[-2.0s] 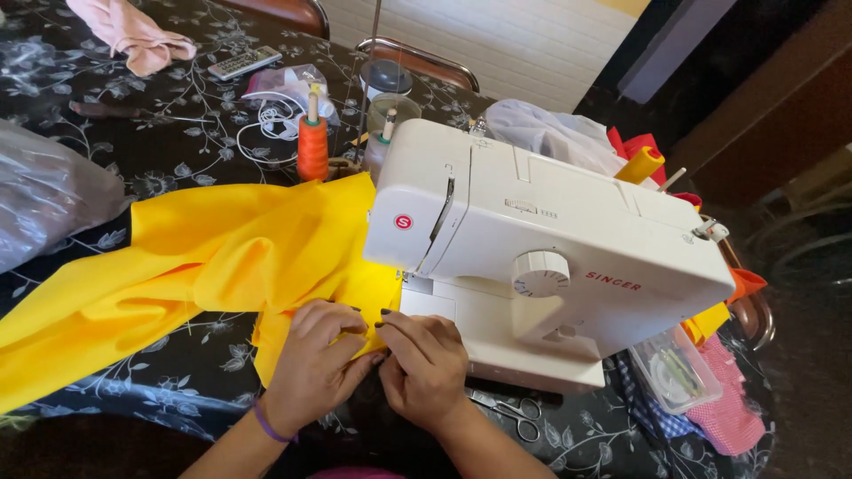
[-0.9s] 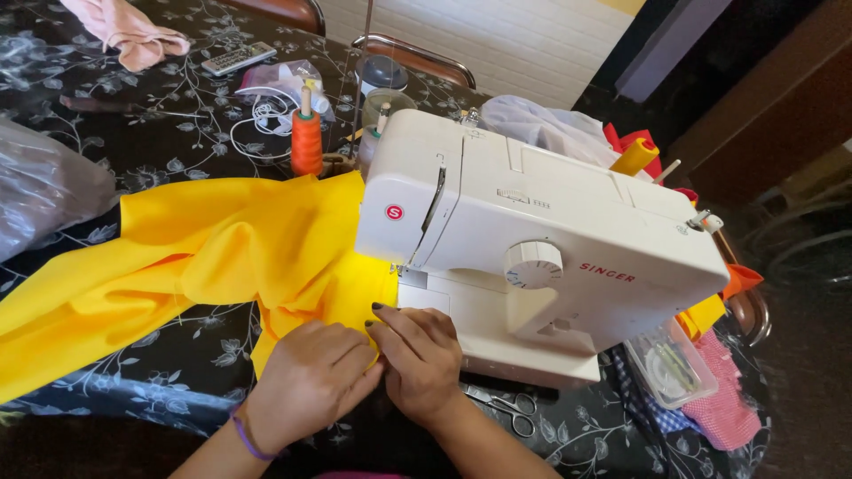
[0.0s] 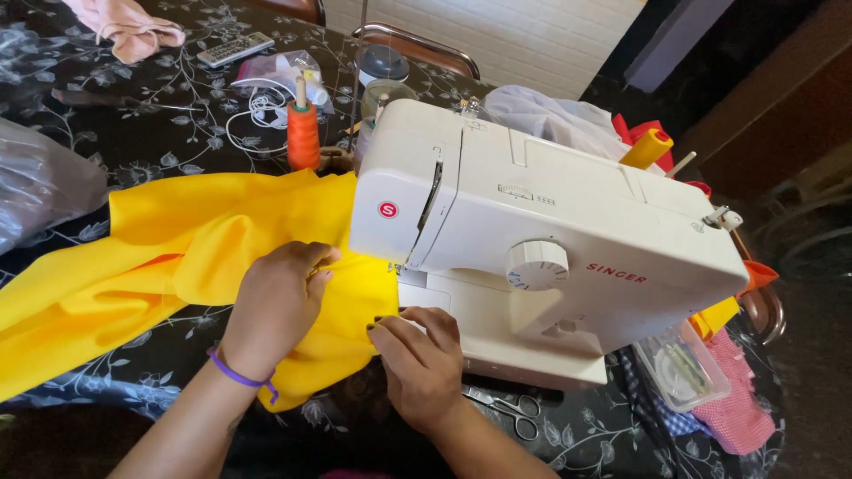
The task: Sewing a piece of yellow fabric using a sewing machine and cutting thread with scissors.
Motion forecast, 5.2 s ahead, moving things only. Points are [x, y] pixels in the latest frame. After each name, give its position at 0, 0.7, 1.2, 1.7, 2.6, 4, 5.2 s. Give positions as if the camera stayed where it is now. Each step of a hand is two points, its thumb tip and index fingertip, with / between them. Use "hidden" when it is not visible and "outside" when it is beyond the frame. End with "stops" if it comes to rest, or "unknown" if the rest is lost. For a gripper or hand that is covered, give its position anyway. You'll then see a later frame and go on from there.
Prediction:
yellow fabric: [220, 250] [232, 231] stops
left hand: [330, 272]/[334, 252] [368, 270]/[364, 257] [366, 276]/[358, 263] [367, 275]/[360, 262] [367, 273]/[352, 263] [379, 276]/[378, 242] [363, 265]/[358, 263]
right hand: [383, 340]/[375, 332] [371, 340]/[371, 333] [367, 333]/[365, 331] [369, 340]/[363, 335] [364, 339]/[362, 336] [366, 332]/[364, 325] [367, 323]/[365, 319]

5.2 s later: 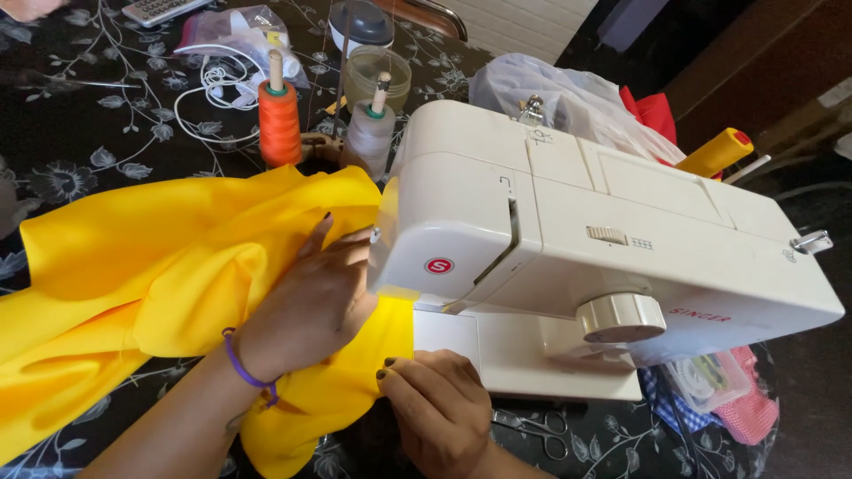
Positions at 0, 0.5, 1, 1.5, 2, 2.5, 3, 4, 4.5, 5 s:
left hand: [366, 293]/[359, 290] [371, 301]/[383, 295] [376, 297]/[369, 289] [368, 293]/[353, 299] [359, 276]/[356, 285] [360, 268]/[353, 283] [365, 266]/[358, 278] [378, 295]/[360, 296] [365, 278]/[357, 290] [364, 271]/[368, 279]
right hand: [392, 391]/[385, 380] [393, 387]/[385, 375] [389, 381]/[386, 370] [394, 371]/[386, 363] [394, 369]/[385, 361] [393, 366]/[384, 355] [390, 359]/[383, 353] [391, 345]/[384, 344] [389, 344]/[383, 340] [392, 337]/[385, 334]

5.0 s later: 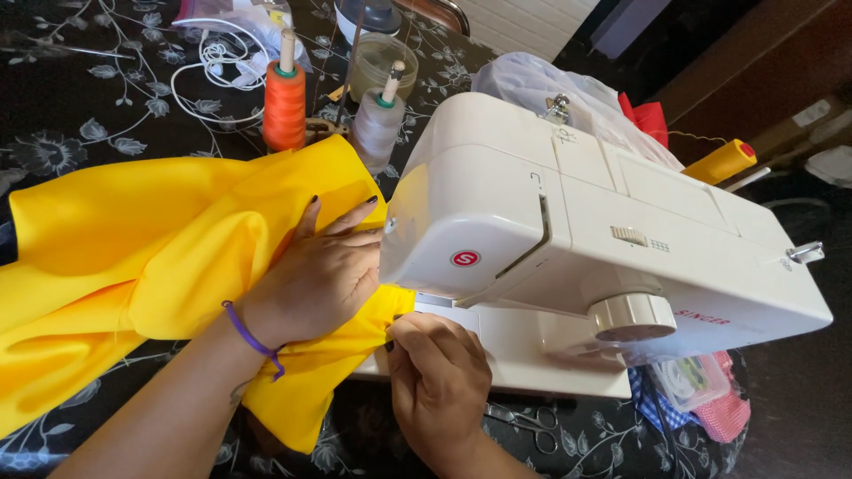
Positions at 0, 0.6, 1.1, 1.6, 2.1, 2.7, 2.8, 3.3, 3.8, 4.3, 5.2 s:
yellow fabric: [200, 257] [201, 257] [168, 277] [89, 320] [189, 391] [242, 334] [235, 344] [232, 371] [235, 374] [215, 347] [219, 292]
left hand: [369, 267]/[372, 274] [384, 283]/[369, 268] [339, 349]/[299, 334] [232, 261]/[243, 241] outside [302, 404]/[306, 357] [274, 399]/[289, 342] [193, 383]/[154, 326] [164, 430]/[191, 396] [274, 422]/[333, 375] [394, 267]/[386, 257]
right hand: [401, 335]/[393, 331] [397, 331]/[393, 326] [408, 342]/[407, 339] [419, 367]/[424, 365] [425, 450]/[413, 402] [498, 474]/[456, 447] [507, 468]/[466, 439] [502, 477]/[467, 443] outside [427, 476]/outside outside/[431, 477]

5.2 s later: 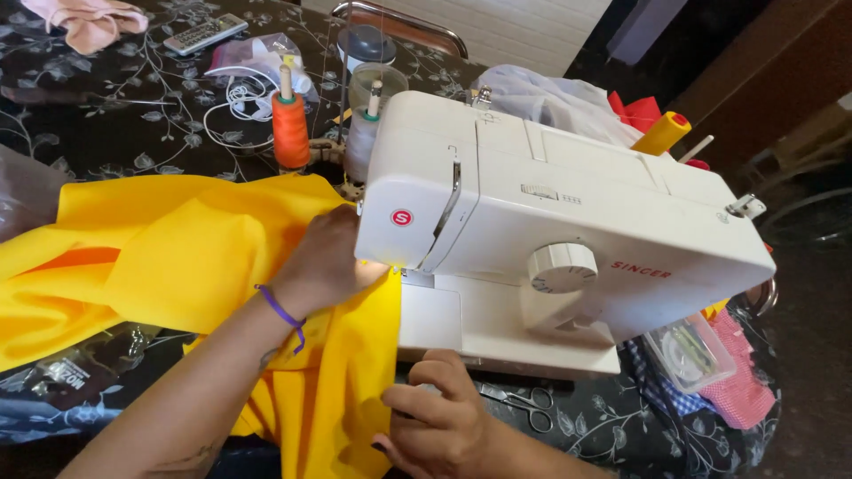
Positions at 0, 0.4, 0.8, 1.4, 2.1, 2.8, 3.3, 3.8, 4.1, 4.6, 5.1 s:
yellow fabric: [226, 273] [228, 260] stops
left hand: [383, 259]/[376, 250] [381, 269]/[373, 266] [379, 274]/[378, 262] [377, 272]/[364, 260] [356, 258]/[355, 274] [364, 242]/[355, 258] [371, 282]/[371, 271] [375, 288]/[361, 263] [379, 281]/[364, 263] [368, 279]/[361, 264] [372, 270]/[361, 266]
right hand: [376, 437]/[402, 427] [403, 416]/[383, 407] [431, 419]/[407, 433] [414, 417]/[402, 411] [398, 395]/[384, 389] [396, 394]/[389, 383] [396, 389]/[388, 375] [401, 389]/[389, 374] [401, 389]/[392, 370] [402, 383]/[392, 370] [385, 386]/[410, 390]

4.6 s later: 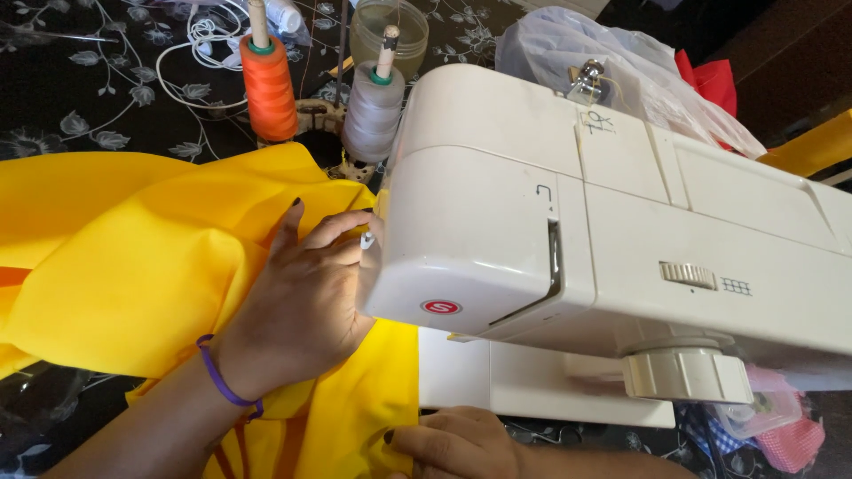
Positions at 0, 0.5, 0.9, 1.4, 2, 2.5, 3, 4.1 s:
yellow fabric: [180, 279] [179, 283] [177, 286] [132, 339] [71, 398] outside [12, 448] hidden
left hand: [368, 305]/[360, 285] [374, 295]/[359, 287] [377, 294]/[370, 277] [367, 285]/[357, 279] [379, 281]/[377, 274] [385, 279]/[397, 262] [401, 333]/[408, 262] [448, 384]/[477, 380]
right hand: [411, 457]/[397, 434] [389, 468]/[420, 461] [390, 473]/[421, 463] outside [675, 148]/[566, 146] [695, 147]/[663, 193] [633, 357]/[623, 335] outside

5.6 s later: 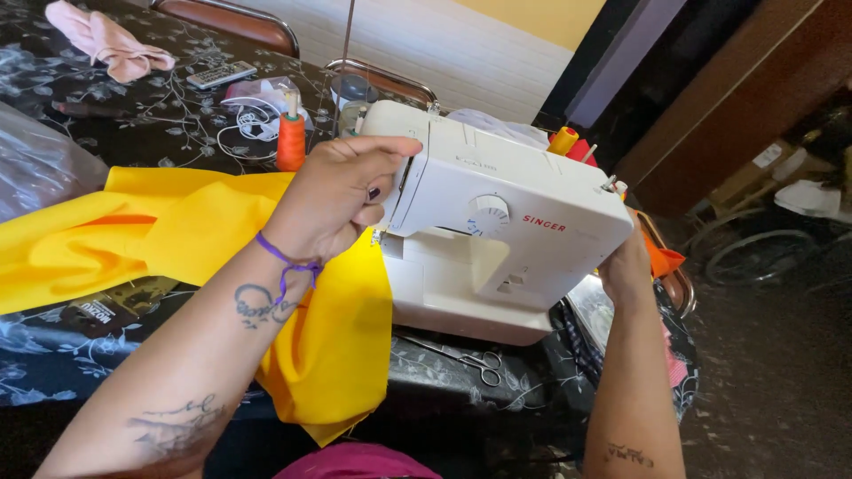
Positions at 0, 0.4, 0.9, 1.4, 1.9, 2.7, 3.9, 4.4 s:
left hand: [399, 161]/[417, 146] [421, 102]/[439, 93] [377, 71]/[393, 48] [357, 286]/[370, 283] [349, 254]/[356, 253] [364, 255]/[370, 254] [360, 298]/[378, 293] [355, 304]/[375, 298]
right hand: [625, 221]/[604, 214] [614, 237]/[623, 213] [608, 248]/[622, 218] [441, 292]/[438, 277] [399, 239]/[403, 255] [383, 244]/[402, 257] [418, 242]/[426, 254] [430, 245]/[426, 261]

